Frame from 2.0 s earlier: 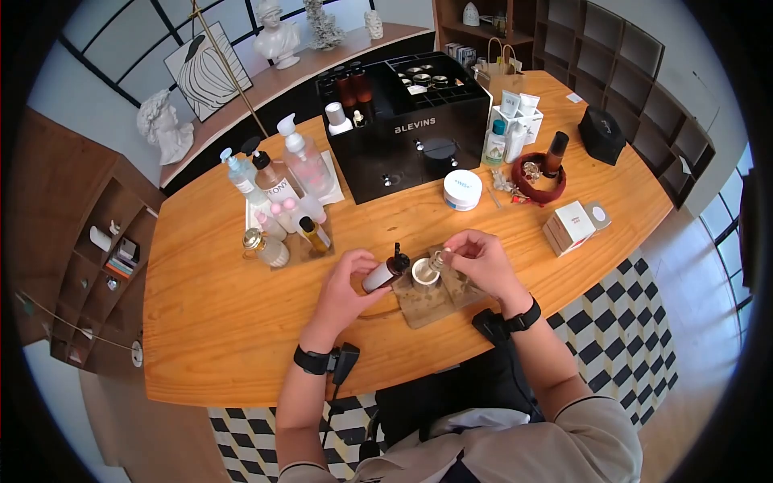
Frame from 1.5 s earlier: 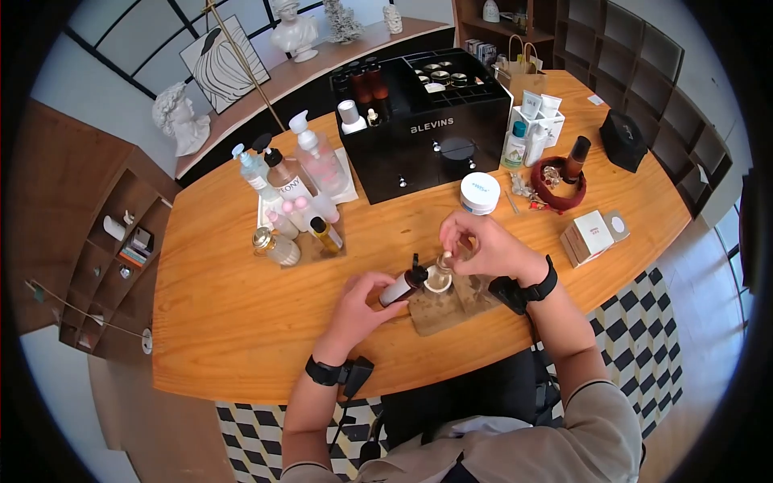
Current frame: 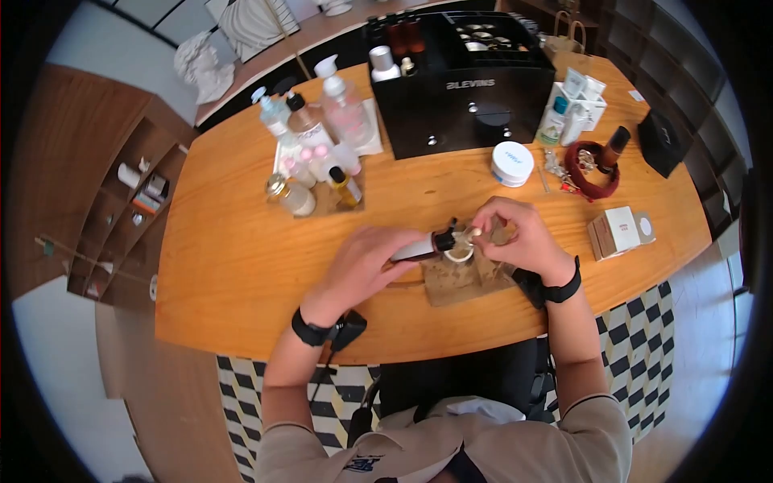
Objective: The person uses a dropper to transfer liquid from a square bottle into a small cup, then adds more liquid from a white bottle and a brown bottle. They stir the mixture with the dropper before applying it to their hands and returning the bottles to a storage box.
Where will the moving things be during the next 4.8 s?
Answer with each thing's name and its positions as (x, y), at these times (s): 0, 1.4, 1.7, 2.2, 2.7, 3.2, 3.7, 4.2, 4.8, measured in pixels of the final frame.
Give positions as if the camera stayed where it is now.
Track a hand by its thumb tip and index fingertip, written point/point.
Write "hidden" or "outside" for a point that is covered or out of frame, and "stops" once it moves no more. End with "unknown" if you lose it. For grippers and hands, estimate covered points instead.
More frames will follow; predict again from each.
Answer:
brown bottle with white label and black flip cap: (419, 248) (413, 238) (410, 237) (424, 241) (425, 241) (412, 228) (413, 241) stops
left hand: (409, 260)/(409, 228) (401, 254)/(407, 231) (401, 253)/(408, 225) (407, 258)/(427, 227) (411, 255)/(431, 221) (405, 245)/(416, 215) (404, 255)/(416, 230) stops

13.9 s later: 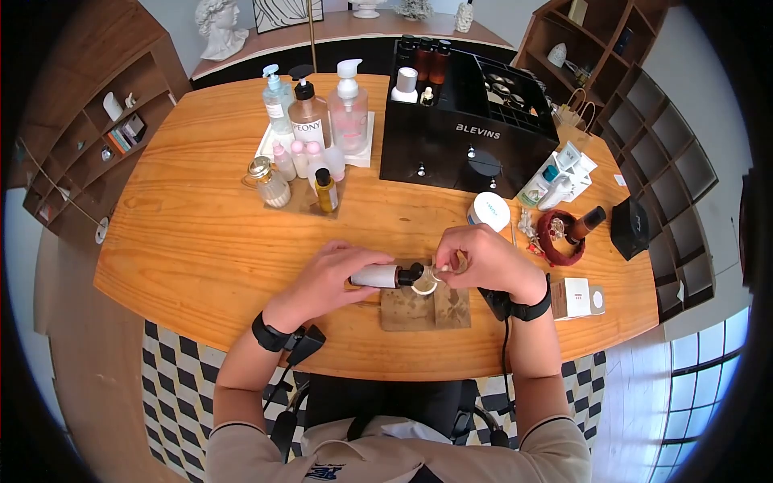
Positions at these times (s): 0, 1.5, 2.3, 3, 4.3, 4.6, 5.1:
left hand: (374, 290)/(388, 264) (373, 293)/(385, 271) (373, 293)/(383, 271) (371, 294)/(388, 271) (368, 287)/(378, 257) (369, 284)/(376, 253) (367, 286)/(374, 262)

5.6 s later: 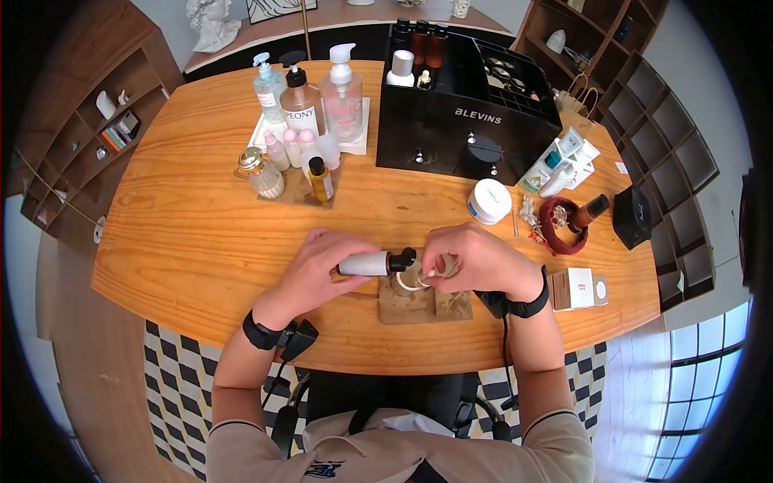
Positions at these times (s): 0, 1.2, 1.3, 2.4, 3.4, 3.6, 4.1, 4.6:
brown bottle with white label and black flip cap: (371, 263) (375, 266) (373, 265) (368, 252) (360, 249) (371, 267) stops
left hand: (362, 279)/(372, 252) (364, 280)/(376, 261) (364, 281)/(376, 262) (364, 272)/(371, 236) (359, 266)/(353, 223) (363, 284)/(365, 245) (363, 283)/(377, 259) (364, 281)/(377, 260)

